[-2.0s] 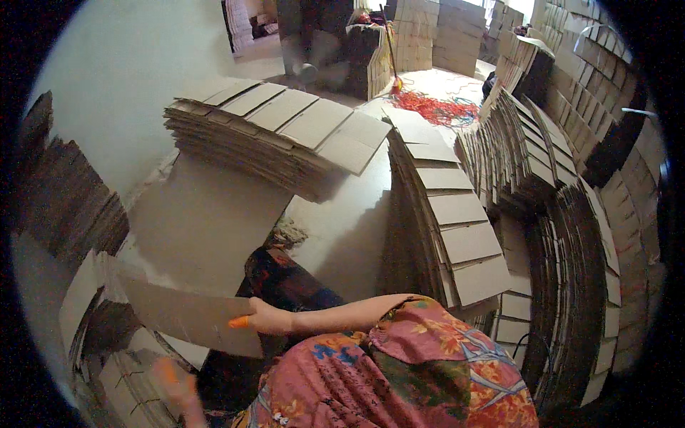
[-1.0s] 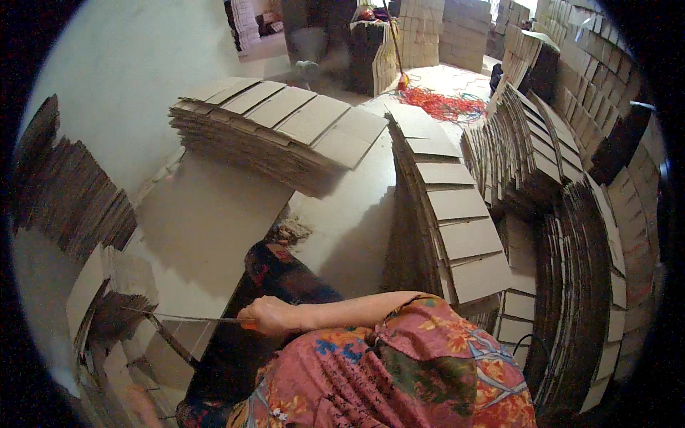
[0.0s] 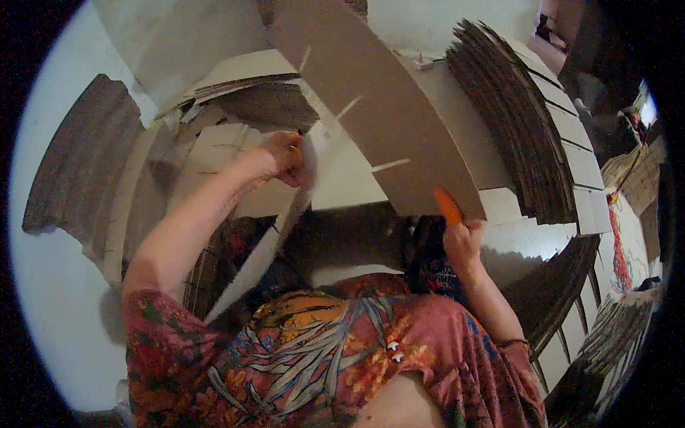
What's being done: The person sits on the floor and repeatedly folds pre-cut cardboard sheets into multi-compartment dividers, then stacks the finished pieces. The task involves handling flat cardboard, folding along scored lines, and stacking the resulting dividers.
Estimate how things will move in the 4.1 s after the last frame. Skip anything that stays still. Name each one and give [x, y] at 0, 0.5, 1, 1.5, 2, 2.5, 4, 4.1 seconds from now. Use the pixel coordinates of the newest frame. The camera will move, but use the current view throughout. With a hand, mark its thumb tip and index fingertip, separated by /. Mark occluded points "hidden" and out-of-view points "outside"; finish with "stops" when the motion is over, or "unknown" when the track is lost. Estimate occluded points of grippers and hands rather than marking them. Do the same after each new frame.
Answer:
slotted cardboard divider: [380, 112] [360, 168] [351, 151] [332, 140] [352, 164] [357, 165] [376, 158] [380, 158]
long slotted cardboard strip: [268, 241] [308, 250] [309, 258] [317, 259] [333, 252] [332, 263] hidden hidden
long slotted cardboard strip: hidden [198, 186] [197, 201] [207, 203] [286, 232] [299, 231] hidden hidden
long slotted cardboard strip: hidden hidden hidden hidden [205, 198] [239, 217] [386, 133] [390, 133]
short slotted cardboard strip: hidden hidden hidden hidden hidden [255, 70] [262, 65] [266, 63]
left hand: [301, 161]/[307, 153] [326, 182]/[325, 168] [233, 167]/[218, 163] [240, 140]/[236, 146] [342, 159]/[338, 166] [276, 169]/[273, 153] [256, 70]/[258, 65] [259, 66]/[261, 62]
right hand: [439, 199]/[436, 187] [398, 205]/[402, 188] [390, 180]/[380, 141] [404, 179]/[384, 144] [408, 188]/[389, 155] [414, 190]/[398, 157] [437, 109]/[440, 98] [433, 108]/[437, 96]

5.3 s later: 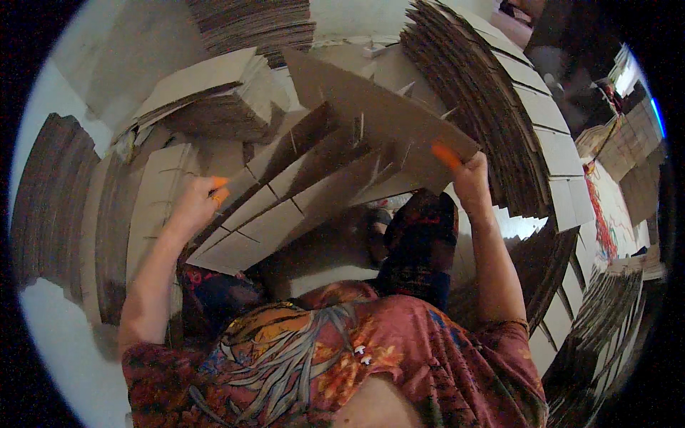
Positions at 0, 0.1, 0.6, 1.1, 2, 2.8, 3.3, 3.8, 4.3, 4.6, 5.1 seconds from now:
slotted cardboard divider: [310, 187] [310, 188] [348, 170] [360, 172] [362, 173] [340, 166] [315, 155] [310, 150] [293, 188] [293, 188] [300, 183]
short slotted cardboard strip: [380, 118] [380, 118] [380, 122] [392, 128] [395, 142] [366, 142] [346, 122] [348, 113] hidden hidden hidden
short slotted cardboard strip: hidden hidden hidden hidden hidden [189, 83] [185, 81] [188, 82] [288, 74] [340, 77] [323, 134]
left hand: [226, 194]/[226, 184] [227, 191]/[227, 178] [343, 164]/[340, 137] [371, 166]/[362, 148] [340, 131]/[327, 120] [292, 126]/[285, 125] [231, 92]/[222, 75] [218, 84]/[223, 78] [288, 119]/[300, 99] [260, 131]/[259, 122] [244, 156]/[239, 152]
right hand: [434, 155]/[432, 143] [432, 158]/[431, 148] [427, 169]/[426, 159] [431, 186]/[429, 178] [433, 201]/[441, 178] [434, 197]/[425, 162] [408, 160]/[394, 134] [413, 137]/[413, 110] [380, 108]/[369, 100] [427, 143]/[424, 119] [399, 175]/[398, 166]

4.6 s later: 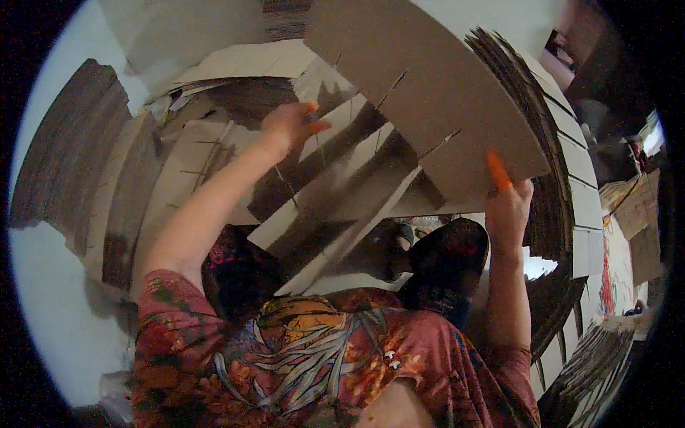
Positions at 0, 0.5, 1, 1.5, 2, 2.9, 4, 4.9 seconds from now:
slotted cardboard divider: [348, 187] [355, 185] [376, 182] [385, 173] [389, 157] [356, 175] [393, 158] [407, 163]
short slotted cardboard strip: [428, 96] [393, 144] [395, 150] [397, 164] [416, 141] hidden hidden hidden
short slotted cardboard strip: hidden hidden hidden [260, 61] [254, 58] [406, 128] [383, 156] [399, 170]
left hand: [322, 124]/[322, 114] [301, 145]/[295, 139] [352, 172]/[349, 155] [349, 145]/[346, 135] [285, 67]/[284, 61] [318, 62]/[309, 45] [331, 125]/[321, 114] [387, 222]/[375, 213]
right hand: [482, 176]/[484, 153] [447, 198]/[448, 190] [444, 208]/[443, 202] [440, 216]/[440, 210] [462, 184]/[471, 169] [456, 208]/[461, 188] [437, 215]/[449, 184] [452, 226]/[450, 198]

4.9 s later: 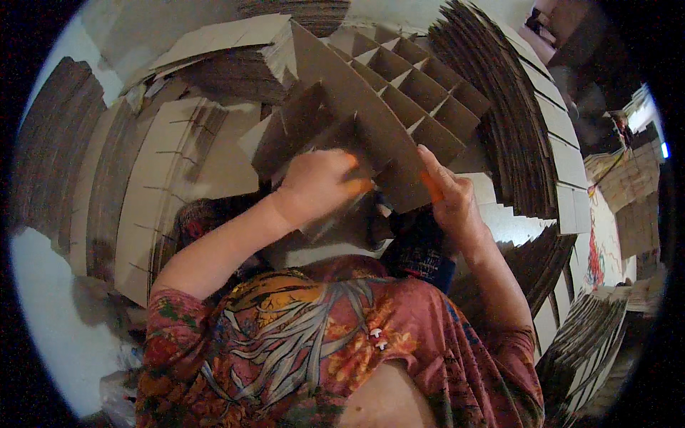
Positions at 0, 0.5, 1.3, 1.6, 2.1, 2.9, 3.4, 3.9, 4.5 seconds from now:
slotted cardboard divider: [375, 118] [372, 121] [369, 122] [359, 105] [362, 98] [328, 126] [325, 132] [340, 115] [356, 120]
short slotted cardboard strip: [364, 118] [363, 121] [357, 126] [351, 108] [352, 103] hidden hidden hidden hidden
short slotted cardboard strip: hidden hidden [214, 40] [214, 40] [214, 40] [335, 98] [335, 96] [331, 113] [316, 140]
left hand: [360, 179]/[347, 173] [358, 176]/[354, 169] [318, 127]/[311, 124] [246, 63]/[237, 43] [244, 38]/[246, 33] [246, 173]/[248, 161] [250, 169]/[254, 160] [252, 170]/[257, 158] [250, 169]/[246, 155]
right hand: [427, 180]/[423, 149] [424, 182]/[419, 151] [418, 172]/[406, 140] [417, 155]/[405, 125] [416, 145]/[420, 113] [424, 169]/[430, 152] [434, 175]/[440, 167] [418, 173]/[420, 160] [399, 189]/[420, 143]

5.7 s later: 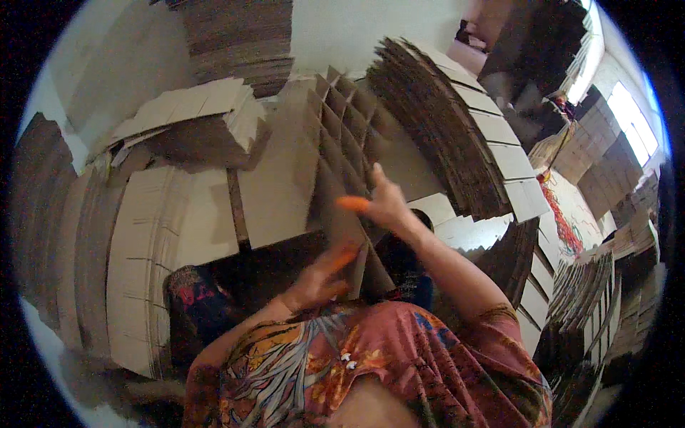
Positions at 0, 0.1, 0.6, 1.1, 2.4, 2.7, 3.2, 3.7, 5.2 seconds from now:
slotted cardboard divider: [345, 171] [352, 174] [471, 72] [477, 118] [475, 110] stops
slotted cardboard divider: hidden hidden hidden [181, 108] [181, 108] [178, 106] [219, 96] [300, 200] [283, 187]
long slotted cardboard strip: hidden hidden hidden hidden hidden hidden [133, 234] [130, 262] [251, 283]
left hand: [345, 280]/[348, 248] [351, 286]/[358, 256] [317, 288]/[318, 283] [299, 292]/[299, 286] [219, 127]/[210, 105] [213, 116]/[213, 105] [231, 125]/[239, 112] [168, 211]/[148, 204] [174, 212]/[148, 199]
right hand: [350, 199]/[376, 167] [353, 203]/[371, 171] [482, 109]/[479, 69] [483, 136]/[492, 117] [531, 193]/[531, 197] [488, 240]/[497, 235] [392, 216]/[382, 208] [363, 237]/[360, 233] [333, 202]/[333, 164]

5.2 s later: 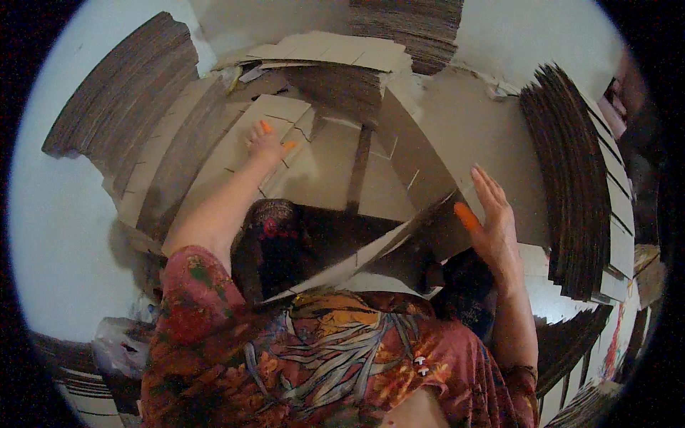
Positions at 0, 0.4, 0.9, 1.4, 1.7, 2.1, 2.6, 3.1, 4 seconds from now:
slotted cardboard divider: [423, 171] [421, 173] [420, 141] [433, 139] [460, 161] [481, 175] [483, 191] [469, 191] [450, 158]
long slotted cardboard strip: [359, 257] [350, 259] [379, 272] [398, 285] [427, 293] [466, 291] [453, 284] [433, 282] [433, 280]
long slotted cardboard strip: [236, 166] [245, 164] [285, 200] [302, 219] [322, 229] [362, 239] [394, 248] [386, 257] [386, 239]
long slotted cardboard strip: hidden hidden hidden hidden hidden [312, 215] [320, 213] [299, 201] [289, 200]
left hand: [292, 145]/[269, 124] [284, 138]/[279, 138] [347, 137]/[336, 132] [371, 126]/[371, 129] [401, 139]/[402, 140] [421, 157]/[418, 157] [430, 148]/[422, 157] [349, 184]/[346, 181] [360, 102]/[358, 99]
right hand: [460, 208]/[476, 171] [465, 216]/[459, 180] [474, 217]/[474, 182] [481, 221]/[481, 185] [498, 228]/[500, 190] [510, 235]/[509, 199] [511, 237]/[509, 202] [501, 247]/[498, 216] [493, 243]/[496, 211]

